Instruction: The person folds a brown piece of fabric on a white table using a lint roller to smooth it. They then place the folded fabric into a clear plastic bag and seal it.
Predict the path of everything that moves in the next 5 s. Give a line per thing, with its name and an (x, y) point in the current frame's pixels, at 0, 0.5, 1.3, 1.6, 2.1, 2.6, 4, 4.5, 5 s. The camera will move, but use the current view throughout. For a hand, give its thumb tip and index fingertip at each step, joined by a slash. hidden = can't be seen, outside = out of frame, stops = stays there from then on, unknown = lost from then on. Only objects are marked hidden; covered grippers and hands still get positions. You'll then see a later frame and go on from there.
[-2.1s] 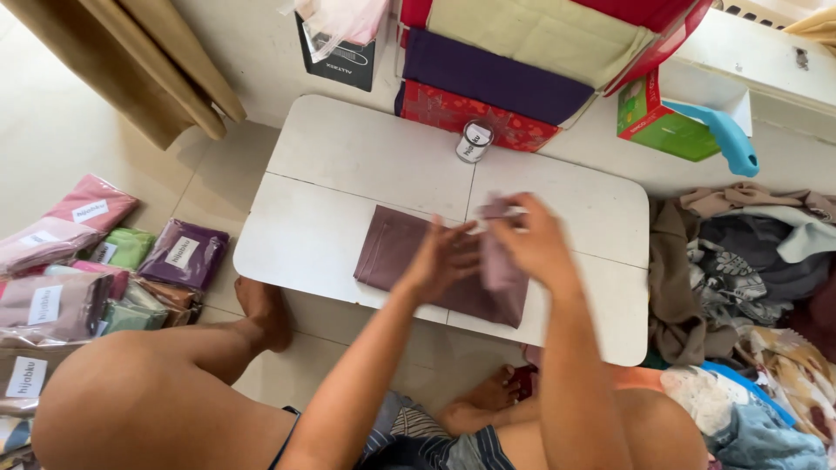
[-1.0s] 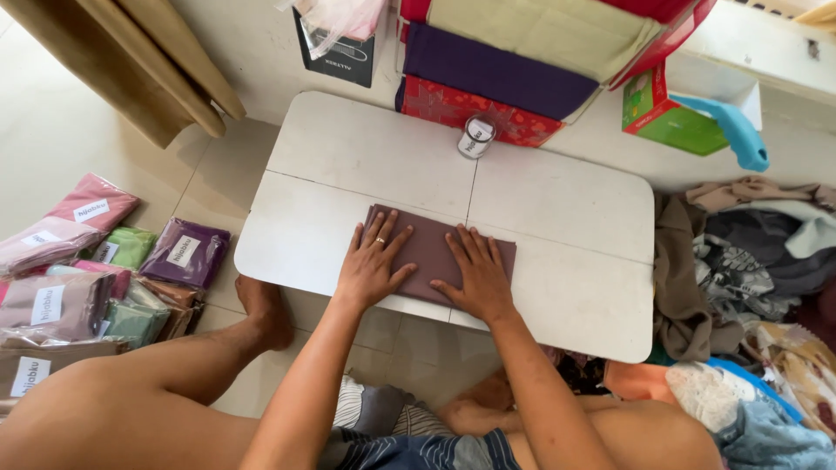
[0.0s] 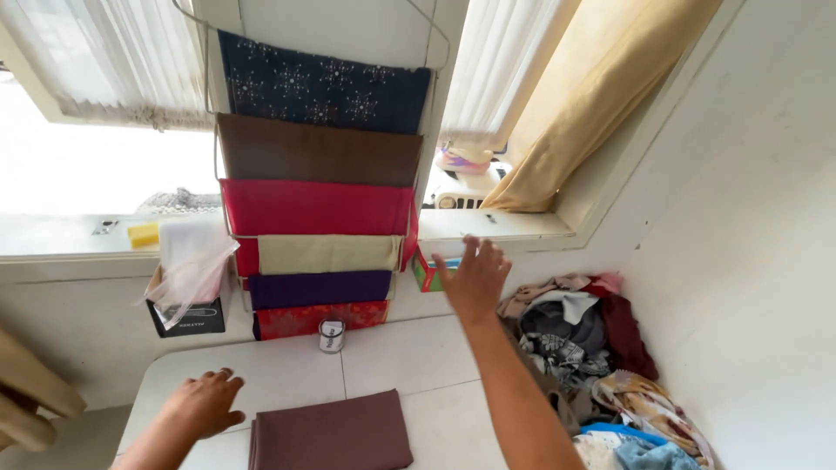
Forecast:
blue lint roller: (447, 264) (410, 253) (306, 393) (282, 400) (259, 405) (367, 384) (288, 431) (399, 396) (359, 391)
left hand: (240, 418)/(238, 383) (264, 435)/(265, 426) (243, 469)/(255, 441) outside/(248, 452) outside/(232, 461) (246, 468)/(265, 439) (254, 440)/(267, 426) (267, 461)/(282, 425) (265, 469)/(276, 408)
right hand: (431, 260)/(465, 247) (436, 272)/(440, 251) (332, 388)/(319, 380) (306, 392)/(293, 384) (294, 398)/(276, 390) (405, 380)/(385, 370) (323, 431)/(303, 418) (435, 395)/(417, 384) (390, 389)/(372, 377)

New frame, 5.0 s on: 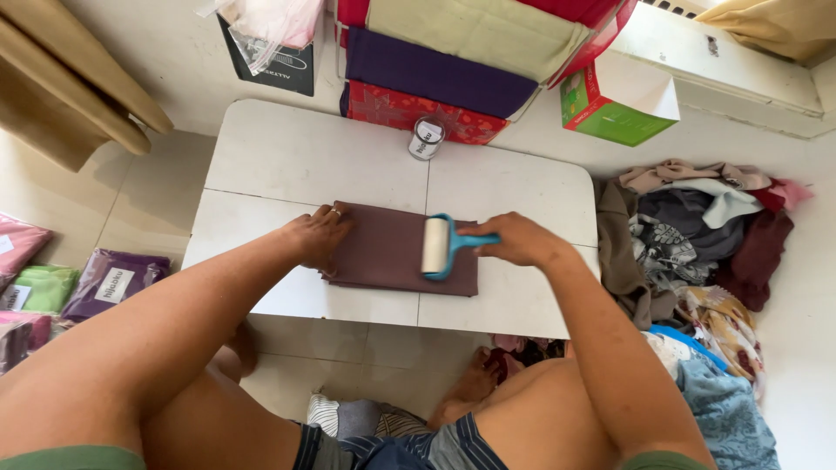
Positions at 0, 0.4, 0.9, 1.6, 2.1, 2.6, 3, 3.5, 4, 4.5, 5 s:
brown folded fabric: (401, 249) (401, 249) (401, 249) (401, 249) (399, 261) (412, 206) (399, 235) (389, 240) stops
blue lint roller: (447, 245) (415, 239) (515, 201) (655, 111) (655, 111) (655, 111) (655, 111) (655, 111) (676, 39) (415, 217) (357, 214)
left hand: (332, 275)/(350, 222) (333, 266)/(346, 224) (344, 236)/(355, 200) (359, 234)/(376, 214) (358, 247)/(383, 229) (350, 224)/(372, 208) (348, 251)/(355, 234) (323, 245)/(332, 249) (329, 238)/(337, 209) (327, 271)/(340, 249) (313, 241)/(315, 236)
right hand: (477, 255)/(460, 234) (449, 249)/(430, 230) (558, 231)/(551, 201) (610, 113)/(705, 72) (459, 261)/(452, 234) (494, 248)/(486, 232) (470, 260)/(470, 243) (644, 115)/(694, 106) (669, 123)/(715, 67) (448, 220)/(432, 202) (386, 213)/(366, 196)

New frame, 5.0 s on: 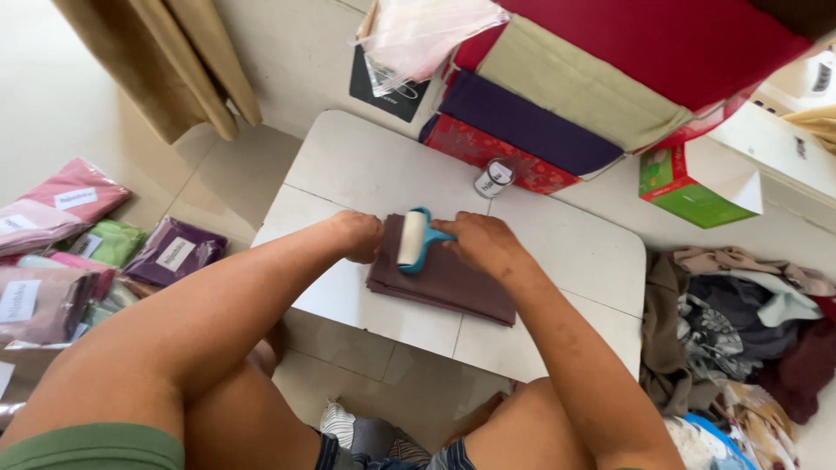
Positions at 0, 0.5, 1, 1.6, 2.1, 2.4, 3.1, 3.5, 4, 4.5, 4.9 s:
blue lint roller: (421, 239) (404, 237) (478, 262) (521, 279) (478, 286) (410, 269) (478, 290) (532, 302) (458, 246) (421, 238) (510, 269)
left hand: (370, 255)/(372, 250) (375, 248)/(379, 236) (372, 278)/(390, 268) (380, 275)/(393, 270) (382, 273)/(391, 272) (381, 237)/(391, 232) (382, 275)/(395, 247) (384, 265)/(390, 262) (367, 251)/(375, 259) (364, 249)/(378, 263) (361, 255)/(382, 267)
right hand: (450, 244)/(433, 224) (434, 249)/(420, 226) (513, 274)/(497, 253) (559, 294)/(541, 273) (508, 298)/(493, 278) (442, 284)/(427, 260) (511, 309)/(495, 285) (564, 314)/(548, 292) (486, 259)/(472, 236) (456, 252)/(442, 229) (548, 287)/(531, 263)

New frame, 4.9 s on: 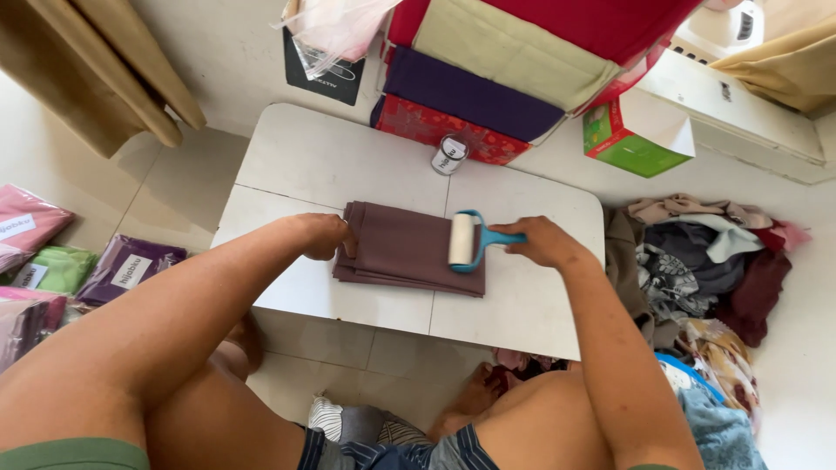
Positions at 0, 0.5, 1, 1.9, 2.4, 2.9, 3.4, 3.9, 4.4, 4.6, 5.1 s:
brown folded fabric: (411, 248) (411, 248) (411, 248) (411, 248) (411, 248) (411, 248) (411, 248) (411, 246) (440, 253) (428, 249) (409, 246)
blue lint roller: (472, 239) (456, 269) (371, 256) (599, 153) (664, 142) (651, 142) stops
left hand: (324, 246)/(347, 255) (330, 231)/(348, 239) (331, 231)/(362, 217) (342, 226)/(344, 219) unknown
right hand: (509, 251)/(491, 231) (488, 277)/(470, 261) (408, 271)/(390, 246) (618, 199)/(636, 162) (662, 166)/(686, 155) (670, 139)/(763, 112) (457, 250)/(472, 259) (469, 245)/(473, 249) (495, 239)/(497, 241) (457, 235)/(469, 230) (417, 228)/(422, 211)

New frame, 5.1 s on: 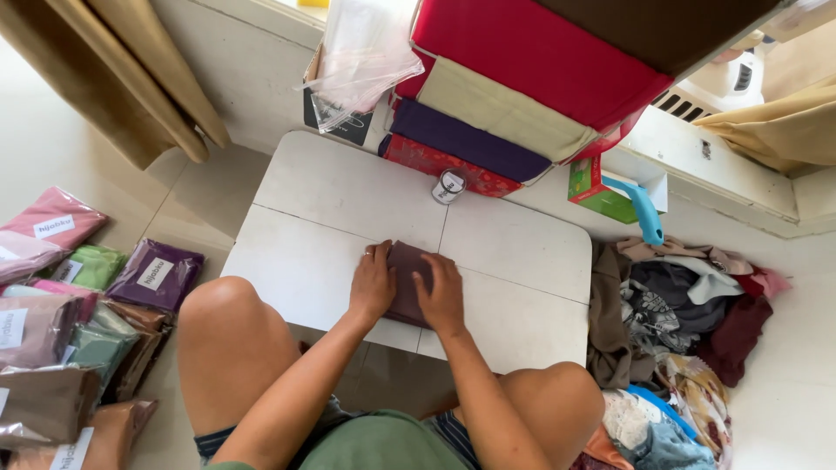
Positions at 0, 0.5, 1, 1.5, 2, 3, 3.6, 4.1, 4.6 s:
clear plastic bag: hidden hidden hidden hidden (350, 59) (322, 343) (348, 424) (368, 387) (369, 324)
left hand: (391, 272)/(389, 242) (390, 276)/(397, 249) (266, 191)/(260, 175) (347, 40)/(314, 23) (328, 21)/(321, 23) (382, 234)/(370, 230) (414, 256)/(389, 262) (400, 306)/(401, 281) (382, 267)/(382, 259)
right hand: (416, 271)/(421, 255) (394, 289)/(399, 256) (424, 285)/(434, 250) (500, 286)/(501, 267) (505, 288)/(506, 273) (437, 312)/(457, 248) (447, 272)/(446, 261) (449, 267)/(445, 249) (428, 267)/(422, 233)

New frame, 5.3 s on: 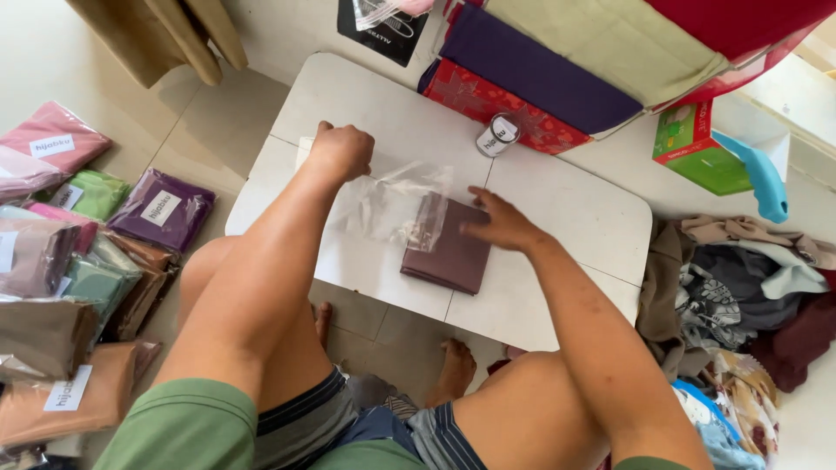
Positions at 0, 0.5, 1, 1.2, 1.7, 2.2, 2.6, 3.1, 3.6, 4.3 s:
brown folded fabric: (447, 244) (476, 252) (537, 190) (530, 184) (515, 205) (503, 210) (488, 238) (528, 193) (520, 205) (518, 210)
clear plastic bag: (387, 204) (373, 186) stops
left hand: (365, 174)/(359, 163) (387, 200)/(390, 171) (465, 138)/(487, 185) (510, 210)/(504, 155) (496, 196)/(501, 178) (503, 189)/(503, 181) (521, 212)/(516, 151) (498, 189)/(507, 167) (491, 195)/(501, 165) (487, 195)/(499, 166)
right hand: (465, 231)/(472, 192) (495, 263)/(502, 236) (548, 221)/(560, 181) (536, 222)/(550, 176) (527, 226)/(539, 174) (527, 225)/(527, 198) (496, 246)/(491, 216) (545, 203)/(550, 167) (541, 215)/(547, 169) (554, 203)/(550, 180)

